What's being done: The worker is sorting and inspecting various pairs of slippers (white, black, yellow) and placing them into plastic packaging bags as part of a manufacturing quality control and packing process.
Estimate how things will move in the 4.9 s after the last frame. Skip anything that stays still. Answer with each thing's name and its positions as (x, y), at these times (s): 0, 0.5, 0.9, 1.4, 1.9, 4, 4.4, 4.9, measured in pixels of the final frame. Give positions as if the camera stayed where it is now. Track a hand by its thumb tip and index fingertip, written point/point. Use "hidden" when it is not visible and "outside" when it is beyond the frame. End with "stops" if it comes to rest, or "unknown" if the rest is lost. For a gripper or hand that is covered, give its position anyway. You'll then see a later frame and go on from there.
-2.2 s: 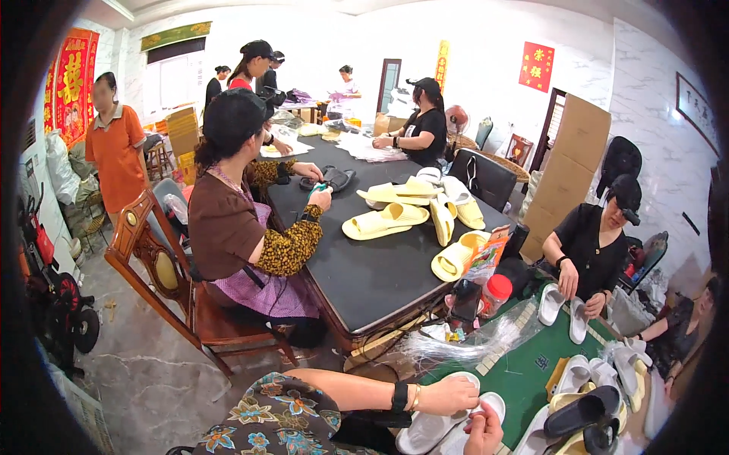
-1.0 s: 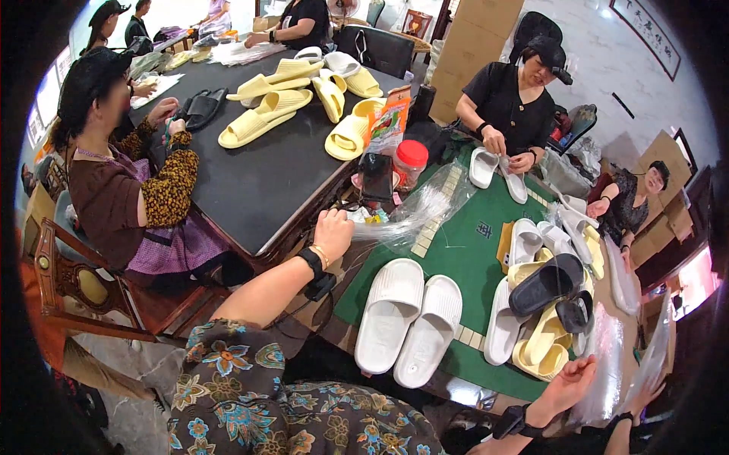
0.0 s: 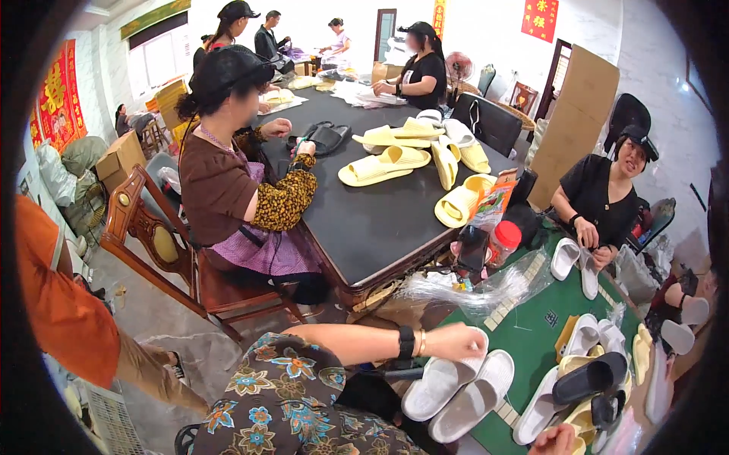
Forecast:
thin clear plastic tie: (484, 345) (471, 413) (524, 384) (506, 399) (428, 424) (449, 380) (472, 381) (475, 374)
left hand: (478, 356)/(476, 351) (462, 423)/(465, 421) (512, 393)/(510, 391) (478, 394)/(485, 387) (406, 412)/(418, 409) (442, 346)/(438, 343) (450, 346)/(445, 344) (463, 353)/(461, 350)
right hand: (568, 429)/(561, 427) (561, 418)/(553, 410) (552, 429)/(577, 412) (521, 424)/(521, 421) (431, 442)/(436, 442) (454, 409)/(456, 410) (515, 398)/(510, 401) (514, 371)/(513, 371)

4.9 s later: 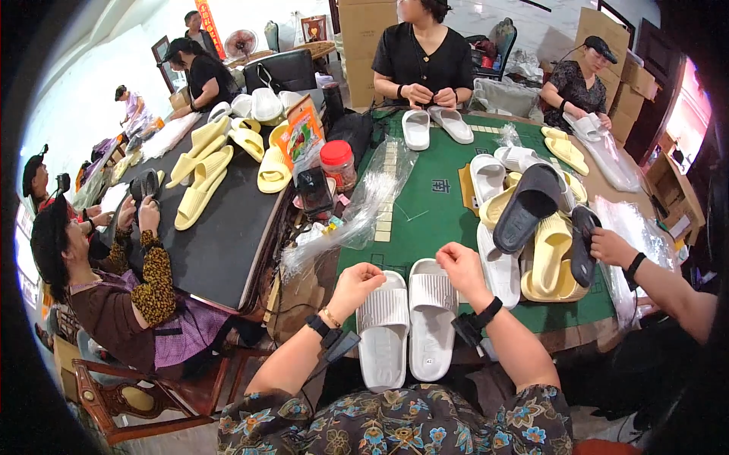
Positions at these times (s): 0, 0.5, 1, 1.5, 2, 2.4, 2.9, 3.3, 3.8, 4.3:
white slipper: (383, 330) (383, 330) (383, 330) (383, 330) (383, 330) (383, 330) (383, 330) (389, 327) (520, 227) (537, 186)
white slipper: (432, 320) (432, 320) (432, 320) (432, 320) (432, 320) (432, 320) (432, 320) (429, 311) (553, 208) (582, 240)
left hand: (380, 278)/(378, 278) (397, 281)/(396, 280) (397, 281)/(396, 280) (396, 280)/(396, 280) (397, 281)/(397, 280) (406, 285)/(404, 284) (381, 266)/(378, 258) (359, 254)/(333, 227) (344, 247)/(328, 220) (287, 198)/(281, 190)
right hand: (441, 257)/(441, 257) (408, 280)/(410, 278) (408, 280)/(408, 278) (409, 280)/(409, 278) (408, 280)/(407, 278) (412, 283)/(413, 282) (415, 292)/(421, 291) (408, 324)/(432, 322) (548, 213)/(559, 224) (485, 314)/(494, 313)

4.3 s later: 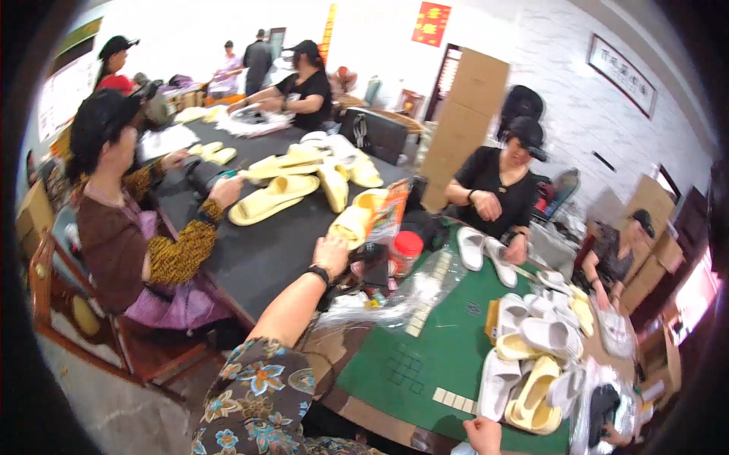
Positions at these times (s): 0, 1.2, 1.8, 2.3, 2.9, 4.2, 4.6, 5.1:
yellow slipper: (367, 208) (426, 335) (403, 377) (388, 385) (405, 395) stops
yellow slipper: (349, 230) (431, 390) (426, 422) (440, 426) (433, 413) (443, 406) stops
thin clear plastic tie: hidden hidden hidden hidden hidden (404, 314) (401, 397) (373, 453)
left hand: (344, 256)/(342, 246) (427, 436)/(445, 418) (390, 397)/(389, 353) (369, 383)/(395, 352) (370, 367)/(380, 360) (396, 285)/(400, 289) (396, 376)/(398, 382) (367, 437)/(359, 440)
right hand: (467, 422)/(472, 424) (444, 404)/(448, 384) (444, 439)/(443, 410) (468, 399)/(457, 388) (443, 410)/(457, 392) (458, 403)/(469, 383) (407, 414)/(410, 406) outside

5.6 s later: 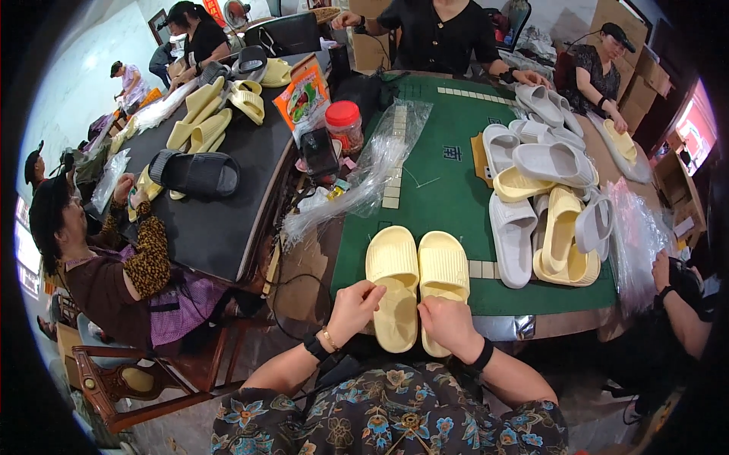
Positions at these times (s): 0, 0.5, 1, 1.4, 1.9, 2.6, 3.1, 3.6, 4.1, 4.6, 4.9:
thin clear plastic tie: (401, 298) (408, 268) (418, 257) (420, 237) (420, 233) (419, 234) (416, 235) (416, 237) (432, 236) hidden hidden
left hand: (381, 288)/(378, 294) (367, 239)/(361, 245) (373, 237)/(367, 237) (405, 228)/(403, 227) (411, 239)/(411, 234) (411, 239)/(414, 232) (411, 240)/(412, 231) (413, 243)/(413, 229) (382, 222)/(376, 201) (211, 189)/(181, 174) (204, 183)/(187, 173)
right hand: (420, 310)/(430, 314) (452, 290)/(449, 281) (462, 234)/(465, 241) (434, 231)/(432, 233) (430, 236)/(425, 233) (427, 241)/(422, 236) (424, 241)/(420, 237) (423, 243)/(422, 243) (441, 235)/(440, 232) (443, 297)/(462, 274) (474, 263)/(480, 250)

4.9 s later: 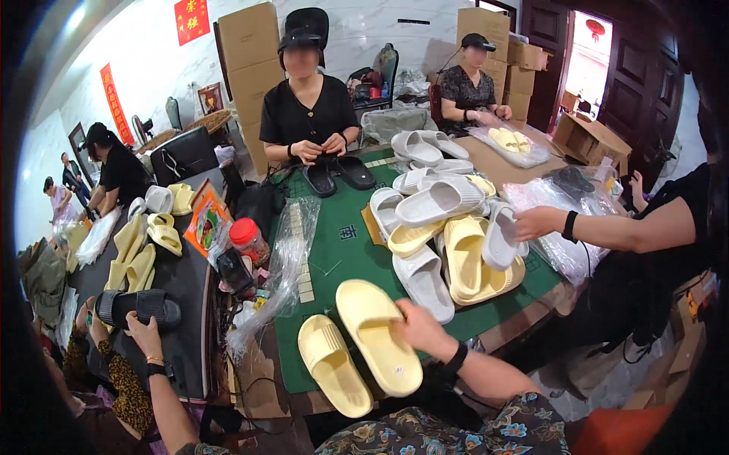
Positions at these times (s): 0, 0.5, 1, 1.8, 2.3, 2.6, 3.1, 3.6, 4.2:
yellow slipper: (334, 366) (505, 179) (488, 202) stops
yellow slipper: (378, 337) (478, 178) (516, 234) stops
black slipper: (146, 309) (183, 331) (360, 340) (330, 379) (313, 384) (325, 380) (324, 373) stops
black slipper: (113, 307) (143, 349) (357, 294) (377, 298) (378, 339) (372, 354) (374, 348) (368, 352) (346, 362)
thin clear plastic tie: hidden hidden hidden hidden hidden hidden hidden (255, 308) (305, 349)
left hand: (151, 318)/(134, 311) (193, 359)/(172, 343) (346, 383)/(348, 370) (308, 395)/(305, 374) (306, 342)/(278, 323) (329, 375)/(311, 353) (272, 316)/(268, 309) (257, 313)/(255, 312) (289, 357)/(288, 353)
right hand: (396, 321)/(398, 307) (504, 209)/(517, 195) (383, 303)/(384, 294) (395, 289)/(396, 268) (397, 321)/(382, 298) (395, 339)/(385, 310) (392, 349)/(394, 323) (390, 347)/(391, 329) (378, 355)/(369, 334)

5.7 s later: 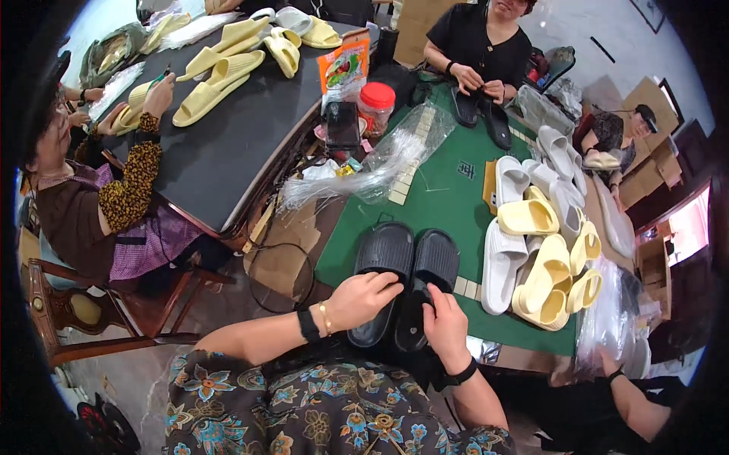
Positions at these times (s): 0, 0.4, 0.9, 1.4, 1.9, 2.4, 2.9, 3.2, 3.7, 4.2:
thin clear plastic tie: (415, 289) (409, 250) (425, 243) (424, 238) (425, 238) (413, 243) (418, 238) (418, 240) (419, 241) (424, 244)
left hand: (383, 296)/(397, 283) (367, 210)/(355, 214) (390, 217)/(388, 216) (416, 235)/(417, 234) (418, 239)/(418, 235) (409, 243)/(408, 239) (413, 238)/(412, 235) (413, 240)/(412, 237) (416, 240)/(413, 237) (422, 247)/(418, 245)
right hand: (429, 305)/(433, 288) (459, 250)/(464, 260) (465, 235)/(468, 241) (432, 243)/(434, 240) (430, 242)/(432, 239) (420, 245)/(420, 242) (423, 245)/(424, 241) (422, 246)/(424, 242) (423, 244)/(424, 241) (427, 250)/(429, 248)

